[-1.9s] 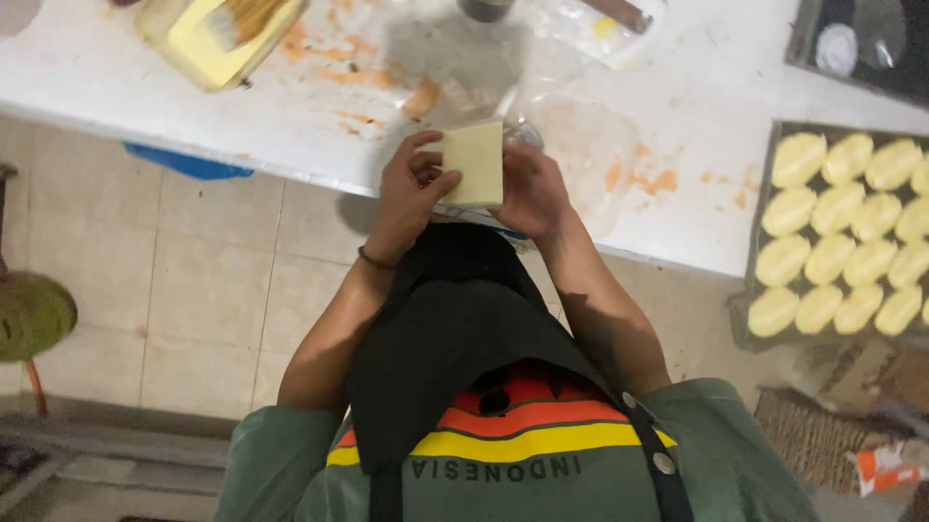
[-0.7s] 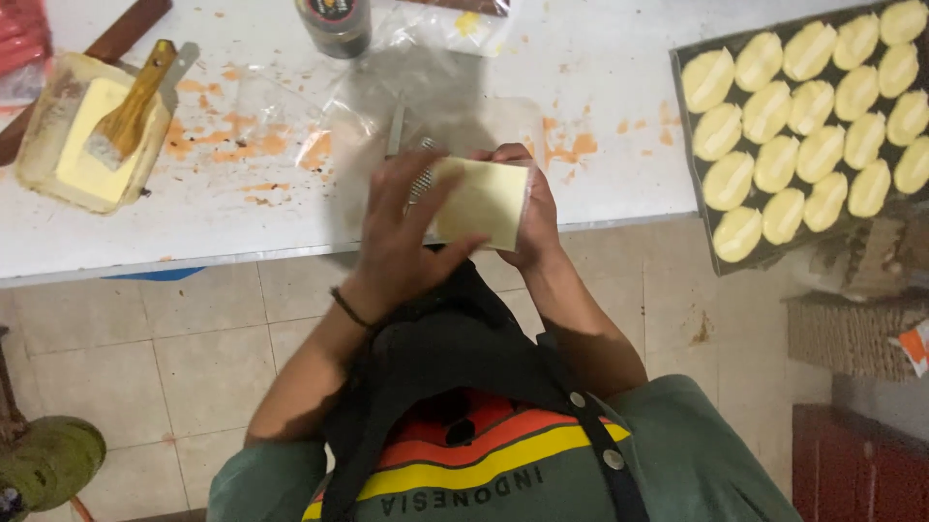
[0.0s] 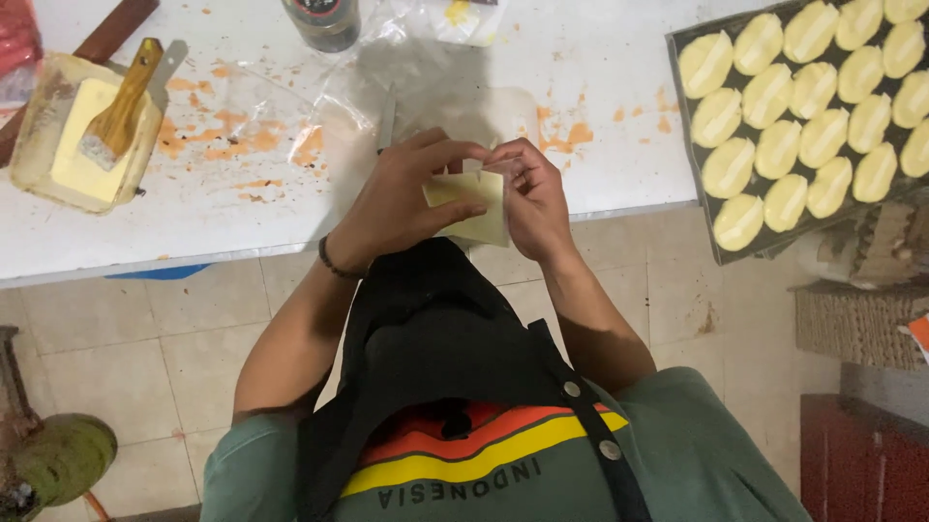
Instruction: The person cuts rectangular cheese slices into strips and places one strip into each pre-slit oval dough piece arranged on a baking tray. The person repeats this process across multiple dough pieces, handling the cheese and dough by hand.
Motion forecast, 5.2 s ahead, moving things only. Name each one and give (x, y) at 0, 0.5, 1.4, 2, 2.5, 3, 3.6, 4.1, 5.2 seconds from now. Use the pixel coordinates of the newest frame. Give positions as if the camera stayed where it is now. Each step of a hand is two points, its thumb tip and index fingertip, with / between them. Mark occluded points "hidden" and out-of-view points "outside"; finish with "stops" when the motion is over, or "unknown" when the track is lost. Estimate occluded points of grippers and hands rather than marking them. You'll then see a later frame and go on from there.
cheese slice: (467, 207) (461, 205) (480, 204) (467, 155) (471, 176) (457, 178) (466, 174) (483, 171) (478, 171)
clear plastic cheese wrapper: (479, 200) (475, 189) (502, 177) (522, 153) (523, 175) (504, 181) (511, 187) (525, 191) (520, 190)
black-handled knife: (386, 130) (386, 130) (386, 130) (386, 130) (386, 130) (389, 144) (390, 139) (375, 135) (453, 179)
small metal grater: (419, 155) (419, 155) (419, 155) (419, 155) (419, 155) (419, 155) (420, 136) (415, 125) (415, 125)
left hand: (484, 201)/(483, 158) (485, 201)/(480, 154) (479, 196)/(483, 186) (466, 156)/(474, 158) (444, 190)/(459, 194) (389, 200)/(394, 182) (406, 172)/(406, 165) (371, 171)/(368, 150) (441, 220)/(437, 191)
right hand: (494, 166)/(494, 162) (497, 158)/(502, 171) (524, 140)/(518, 149) (545, 136)/(549, 143) (586, 198)/(563, 194) (460, 207)/(465, 158) (459, 200)/(479, 161) (479, 195)/(497, 156) (484, 195)/(497, 158)

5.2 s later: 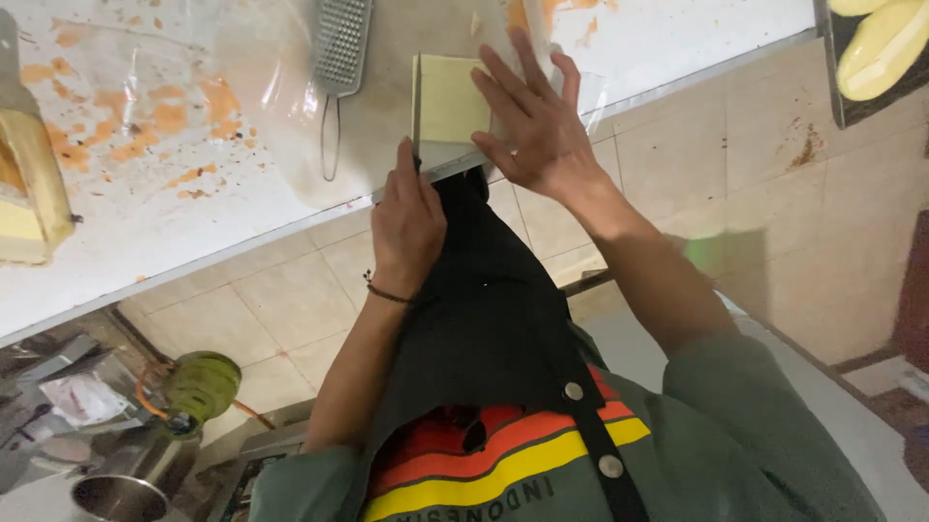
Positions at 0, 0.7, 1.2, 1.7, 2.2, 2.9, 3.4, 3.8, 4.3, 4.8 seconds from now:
cheese slice: (453, 99) (436, 95) (439, 92) (436, 92) (433, 98) (432, 104) (430, 99) (431, 106) (450, 97) (442, 124)
clear plastic cheese wrapper: (523, 106) (512, 103) (512, 100) (506, 100) (504, 109) (498, 115) (500, 110) (496, 116) (494, 127) (476, 149)
black-handled knife: (417, 128) (431, 123) (434, 119) (434, 120) (434, 127) (447, 136) (453, 127) (452, 139) (297, 140) (246, 118)
left hand: (422, 177)/(405, 141) (424, 177)/(422, 139) (429, 174)/(424, 135) (427, 176)/(425, 137) (426, 186)/(423, 151) (434, 195)/(430, 162) (446, 182)/(441, 147) (443, 201)/(439, 166) (311, 201)/(294, 170) (422, 107)/(409, 77)
right hand: (469, 132)/(476, 70) (439, 130)/(444, 73) (440, 128)/(444, 70) (438, 128)/(440, 70) (436, 132)/(438, 73) (460, 118)/(468, 87) (457, 122)/(461, 80) (458, 124)/(460, 82) (473, 130)/(485, 54) (456, 105)/(469, 106)

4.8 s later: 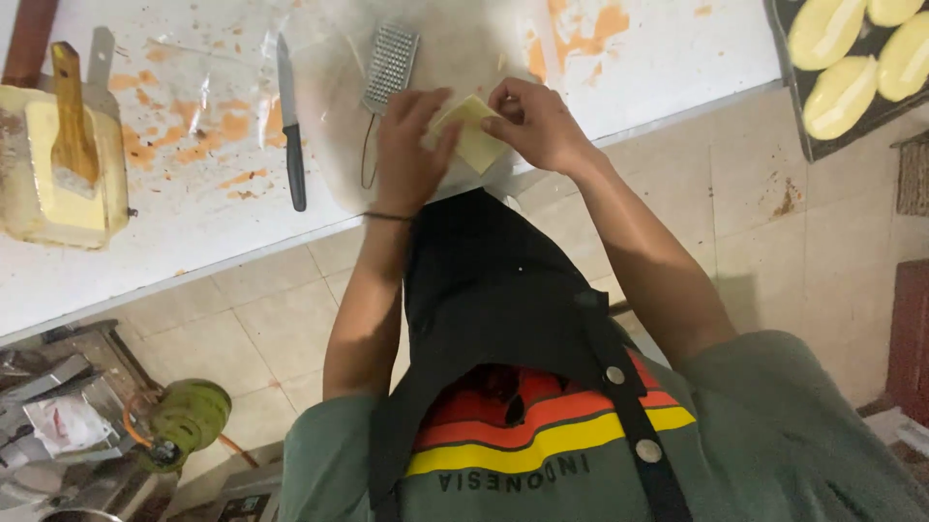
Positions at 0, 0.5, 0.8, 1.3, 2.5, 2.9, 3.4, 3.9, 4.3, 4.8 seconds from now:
cheese slice: (470, 133) (548, 129) (664, 113) outside outside outside outside outside outside outside
clear plastic cheese wrapper: (496, 160) (548, 179) (641, 177) outside outside outside outside outside outside outside
left hand: (454, 118)/(446, 93) (562, 99)/(553, 84) (690, 59)/(678, 58) outside outside outside outside outside outside outside
right hand: (483, 118)/(494, 120) (543, 136)/(545, 100) (653, 104)/(661, 76) outside outside outside outside outside outside outside

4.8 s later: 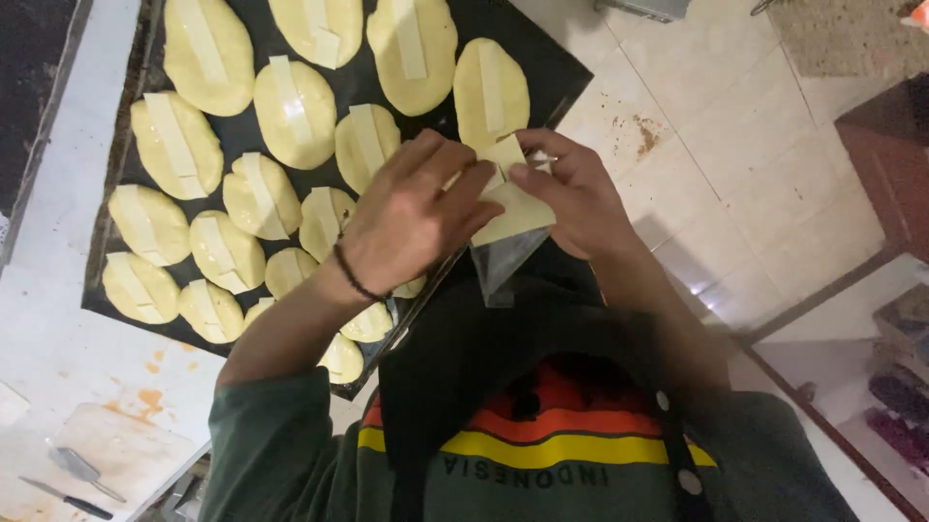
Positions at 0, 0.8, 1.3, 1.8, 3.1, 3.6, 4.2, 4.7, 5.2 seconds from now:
cheese slice: (508, 196) (528, 197) (526, 209) (556, 239) (612, 343) (577, 313) (465, 331) (445, 329) (414, 343)
clear plastic cheese wrapper: (504, 258) (515, 249) (526, 258) (555, 281) (605, 365) (563, 334) (451, 346) (432, 350) (402, 365)
left hand: (499, 200)/(488, 173) (421, 90)/(406, 98) (482, 158)/(491, 153) (512, 158)/(516, 153) (588, 362)/(589, 349) (337, 251)/(332, 251) (281, 154)/(285, 160) (299, 163)/(293, 179) (397, 361)/(388, 356)
right hand: (515, 167)/(504, 144) (536, 170)/(532, 162) (529, 204)/(528, 156) (561, 238)/(563, 158) (596, 357)/(603, 273) (565, 331)/(570, 256) (458, 337)/(475, 271) (437, 343)/(457, 268) (414, 353)/(420, 280)

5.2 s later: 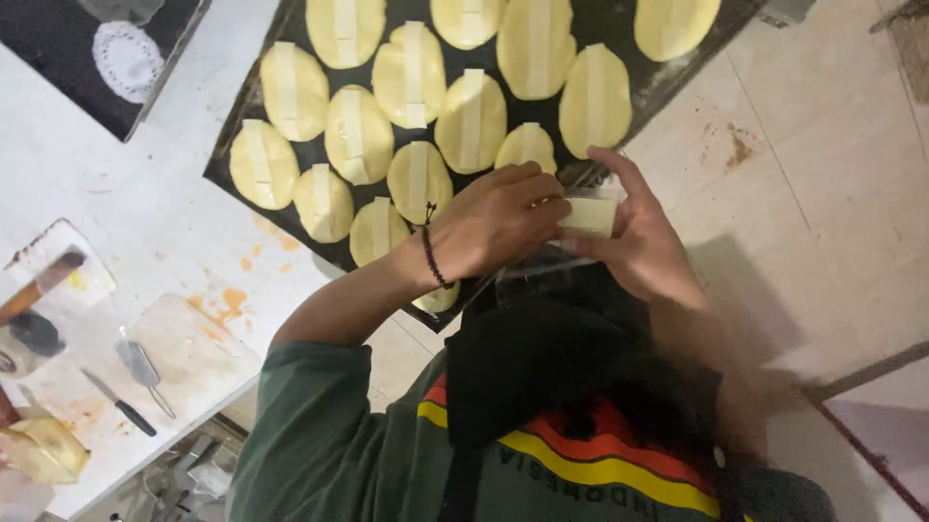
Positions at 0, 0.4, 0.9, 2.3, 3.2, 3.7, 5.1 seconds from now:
cheese slice: (584, 218) (546, 223) (576, 214) (512, 500) (324, 472) (154, 472) (114, 292)
clear plastic cheese wrapper: (552, 254) (530, 263) (555, 244) (503, 482) (326, 468) (189, 474) (76, 375)
left hand: (571, 226)/(561, 220) (452, 78)/(470, 78) outside outside outside (203, 483)/(199, 473) (107, 411)/(86, 391)
right hand: (570, 239)/(593, 156) (535, 239)/(556, 149) (566, 234)/(599, 150) (508, 477)/(496, 414) (324, 465)/(312, 433) (162, 464)/(141, 447) (107, 372)/(46, 340)

